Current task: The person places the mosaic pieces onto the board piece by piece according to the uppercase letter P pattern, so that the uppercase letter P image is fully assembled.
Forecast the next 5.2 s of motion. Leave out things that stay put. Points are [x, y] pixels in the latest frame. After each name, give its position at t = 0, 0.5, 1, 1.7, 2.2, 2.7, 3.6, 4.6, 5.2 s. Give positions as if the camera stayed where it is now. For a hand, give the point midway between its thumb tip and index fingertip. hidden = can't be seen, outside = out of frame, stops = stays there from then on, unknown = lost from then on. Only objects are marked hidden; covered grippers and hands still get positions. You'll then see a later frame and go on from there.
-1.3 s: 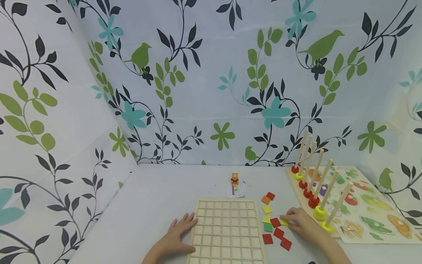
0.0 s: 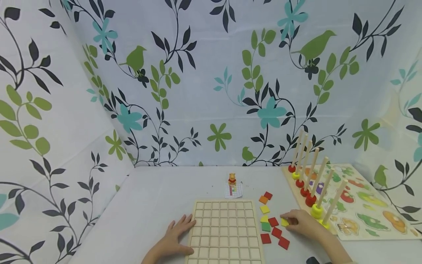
yellow square tile: [285, 222] [285, 222] [281, 220] [280, 216] [261, 203] [243, 200] [232, 210] stops
right hand: [276, 222] [276, 223] [275, 220] [273, 216] [257, 205] [239, 201] [227, 211] [227, 211] [249, 190]

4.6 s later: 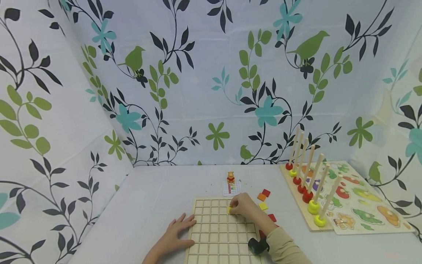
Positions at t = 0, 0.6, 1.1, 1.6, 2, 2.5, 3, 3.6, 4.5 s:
orange square tile: [261, 197] [261, 197] [261, 197] [261, 197] [261, 197] [259, 193] [253, 188] [238, 191] [223, 206]
right hand: [226, 208] [247, 187] [253, 190] [256, 196] [256, 198] [255, 194] [249, 188] [235, 191] [218, 206]

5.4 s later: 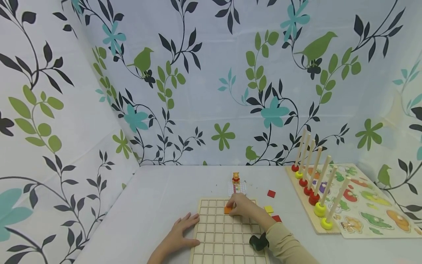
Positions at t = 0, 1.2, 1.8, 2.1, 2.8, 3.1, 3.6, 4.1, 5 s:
red square tile: [271, 194] [271, 194] [271, 194] [271, 194] [271, 193] [271, 193] [270, 191] [263, 186] [237, 188]
right hand: [224, 210] [248, 188] [261, 186] [264, 186] [267, 192] [268, 194] [266, 192] [258, 186] [233, 190]

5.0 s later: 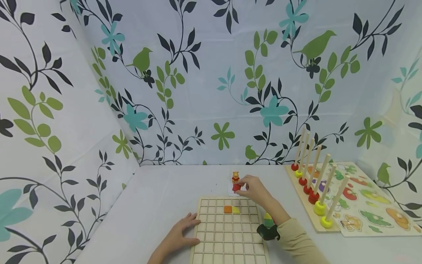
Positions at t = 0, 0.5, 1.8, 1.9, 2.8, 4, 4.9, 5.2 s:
red square tile: [236, 188] [223, 198] [220, 209] stops
right hand: [232, 189] [219, 199] [215, 210] [215, 210] [228, 188] [266, 205] [271, 214] [271, 216]

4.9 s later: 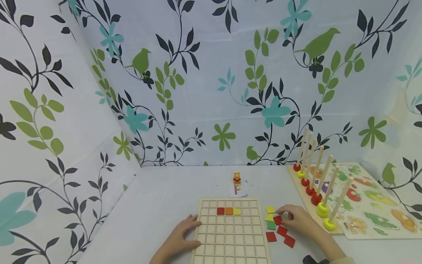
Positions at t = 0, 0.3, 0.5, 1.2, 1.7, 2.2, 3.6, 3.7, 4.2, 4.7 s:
red square tile: [278, 220] [277, 220] [278, 219] [281, 213] [270, 206] [252, 201] [221, 215] [220, 216] [219, 219] [220, 219]
right hand: [273, 217] [272, 218] [272, 217] [274, 213] [264, 206] [246, 202] [216, 215] [216, 215] [215, 219] [216, 220]

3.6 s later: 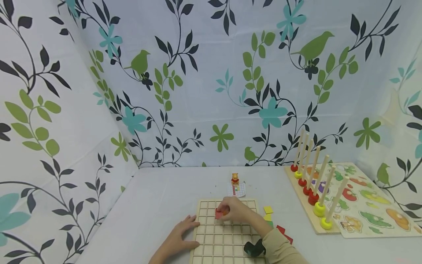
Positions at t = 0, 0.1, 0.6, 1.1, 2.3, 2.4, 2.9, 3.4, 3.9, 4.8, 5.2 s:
right hand: [215, 215] [214, 215] [214, 220] [214, 220] [252, 187] [256, 188] [265, 200] [270, 214] [268, 222] [271, 230] [272, 231]

